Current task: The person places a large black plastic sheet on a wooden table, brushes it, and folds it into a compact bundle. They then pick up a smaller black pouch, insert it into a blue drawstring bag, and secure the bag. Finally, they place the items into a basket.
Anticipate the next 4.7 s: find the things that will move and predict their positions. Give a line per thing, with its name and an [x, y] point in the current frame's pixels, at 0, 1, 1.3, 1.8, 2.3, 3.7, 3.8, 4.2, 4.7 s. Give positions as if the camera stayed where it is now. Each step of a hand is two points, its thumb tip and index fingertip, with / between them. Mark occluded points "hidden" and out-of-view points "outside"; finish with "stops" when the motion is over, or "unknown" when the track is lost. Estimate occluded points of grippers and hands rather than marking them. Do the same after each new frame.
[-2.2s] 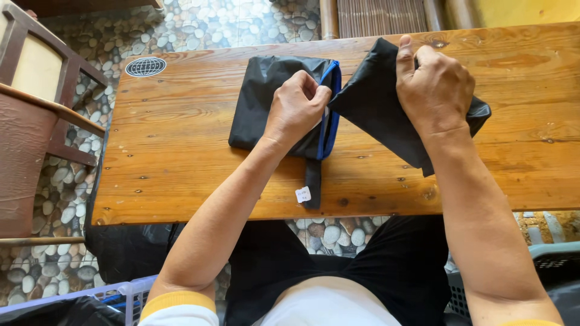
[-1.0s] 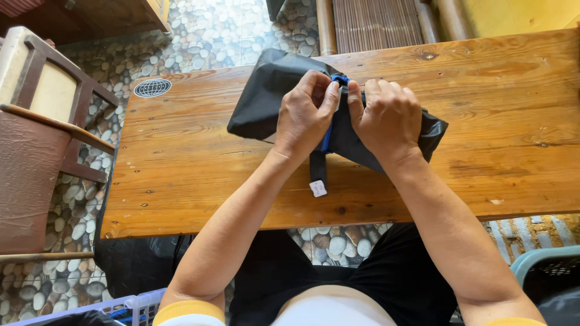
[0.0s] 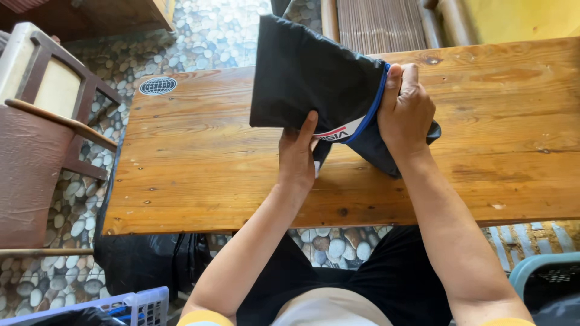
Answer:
black pouch with blue zipper: [315, 80] [342, 79] [356, 90] [382, 123] [347, 93] [350, 143] stops
folded black plastic sheet: [381, 145] [379, 152] [378, 164] [374, 184] [375, 159] [367, 116] stops
left hand: [314, 114]/[307, 107] [373, 127]/[357, 111] [376, 144]/[351, 120] [384, 173]/[357, 144] [378, 136]/[358, 122] [340, 126]/[340, 97] [342, 128]/[338, 99] [345, 138]/[340, 101] [343, 127]/[345, 123]
right hand: [395, 71]/[398, 83] [429, 88]/[399, 63] [405, 109]/[399, 97] [392, 164]/[396, 138] [396, 116]/[410, 96] [366, 145]/[360, 105] [373, 151]/[360, 93] [368, 150]/[362, 117] [366, 139]/[361, 135]

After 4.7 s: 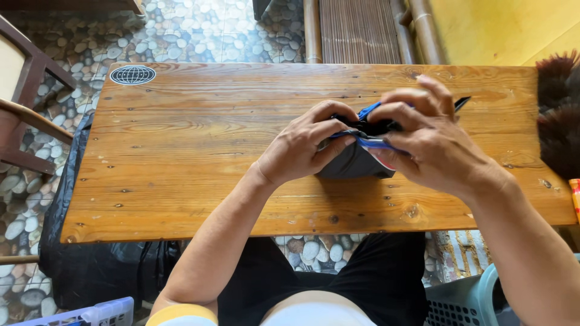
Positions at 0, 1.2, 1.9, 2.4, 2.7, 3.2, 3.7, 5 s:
folded black plastic sheet: [370, 129] [383, 122] hidden hidden hidden hidden hidden hidden
left hand: [352, 138]/[353, 133] [360, 143]/[353, 132] [357, 140]/[346, 130] [352, 136]/[342, 74] [351, 132]/[339, 109] [351, 132]/[338, 124] [353, 127]/[332, 125] [406, 109]/[375, 114]
right hand: [371, 151]/[365, 146] [393, 147]/[390, 116] [383, 132]/[392, 129] [383, 124]/[374, 121] [384, 126]/[375, 121] [384, 126]/[376, 120] [361, 131]/[372, 126] [394, 138]/[396, 134]

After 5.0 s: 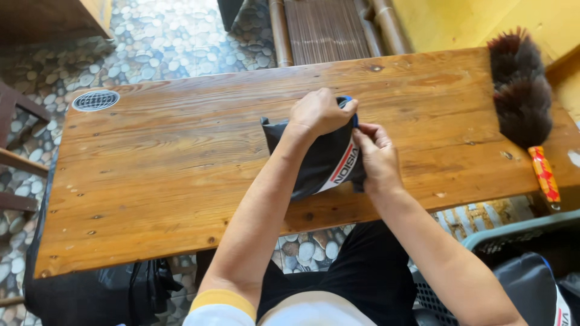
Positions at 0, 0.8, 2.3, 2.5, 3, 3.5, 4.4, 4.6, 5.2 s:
black pouch with blue zipper: [322, 154] [317, 163] [316, 164] [317, 164] [317, 164] [316, 165] [318, 152] stops
left hand: [356, 101]/[333, 108] [353, 132]/[337, 126] [342, 108]/[333, 122] [342, 111]/[331, 123] [343, 114]/[332, 123] [339, 110]/[329, 120] [338, 88]/[328, 105] [338, 86]/[330, 103] [335, 79]/[328, 97]
right hand: [353, 130]/[354, 125] [347, 126]/[334, 115] [339, 131]/[344, 130] [349, 129]/[337, 132] [350, 117]/[342, 114] [350, 124]/[351, 125] [346, 128]/[341, 129] [347, 133]/[344, 131] [340, 123]/[340, 121]

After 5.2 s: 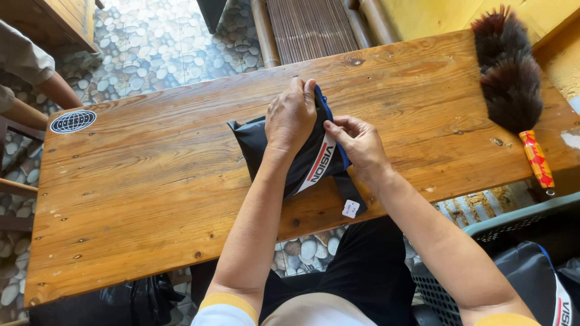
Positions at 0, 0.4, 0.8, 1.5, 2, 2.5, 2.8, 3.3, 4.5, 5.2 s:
black pouch with blue zipper: [301, 152] [299, 154] [299, 161] [295, 169] [294, 172] [290, 179] [289, 175] [292, 173] [285, 166] [291, 128]
left hand: [311, 79]/[306, 98] [335, 127]/[316, 111] [338, 123]/[323, 121] [332, 132]/[323, 125] [332, 137]/[320, 131] [327, 144]/[319, 138] [327, 140]/[320, 133] [323, 135]/[315, 129] [308, 98]/[306, 104] [272, 68]/[278, 71]
right hand: [321, 124]/[321, 122] [332, 124]/[332, 120] [336, 129]/[329, 126] [335, 123]/[325, 100] [324, 139]/[326, 120] [329, 147]/[321, 134] [324, 129]/[321, 122] [327, 120]/[323, 123] [330, 117]/[327, 114] [318, 119]/[339, 86]

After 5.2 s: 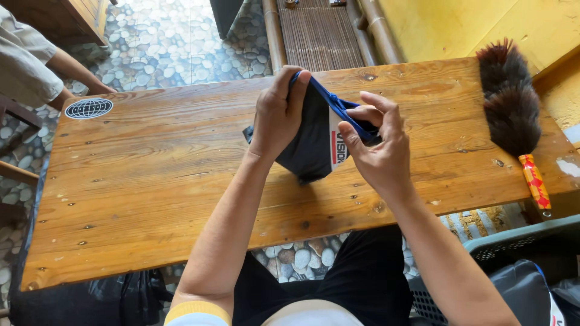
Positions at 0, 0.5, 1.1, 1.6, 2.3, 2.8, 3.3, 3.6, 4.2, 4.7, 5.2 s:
black pouch with blue zipper: [315, 131] [318, 144] [321, 150] [320, 163] [328, 161] [335, 160] [339, 166] stops
left hand: [305, 74]/[309, 77] [303, 114]/[313, 111] [314, 146]/[316, 128] [323, 141]/[330, 106] [332, 138]/[332, 121] [334, 144]/[329, 125] [340, 155]/[332, 132] [339, 150]/[336, 131] [337, 147]/[332, 131] [342, 149]/[335, 133] [340, 148]/[329, 134]
right hand: [342, 126]/[364, 96] [337, 147]/[337, 124] [321, 146]/[322, 131] [315, 126]/[321, 120] [345, 118]/[353, 123] [354, 140]/[357, 126] [339, 142]/[344, 129] [338, 137]/[344, 131] [346, 134]/[351, 132] [344, 131]/[349, 128] [343, 127]/[351, 125]

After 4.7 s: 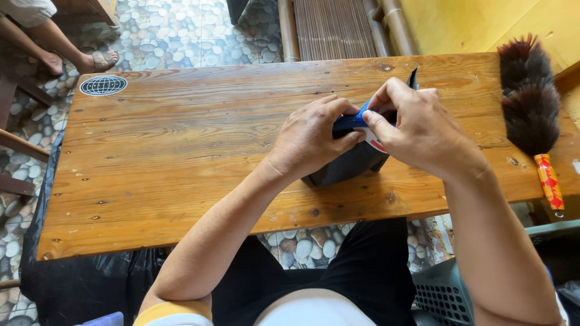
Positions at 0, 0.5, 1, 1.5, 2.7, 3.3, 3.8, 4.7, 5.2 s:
right hand: [367, 116]/[372, 114] [367, 112]/[375, 111] [368, 114]/[379, 118] [369, 111]/[374, 116] [363, 106]/[369, 114] [359, 111]/[365, 120] [358, 114]/[370, 117] [396, 102]/[408, 101] [404, 104]/[417, 64]

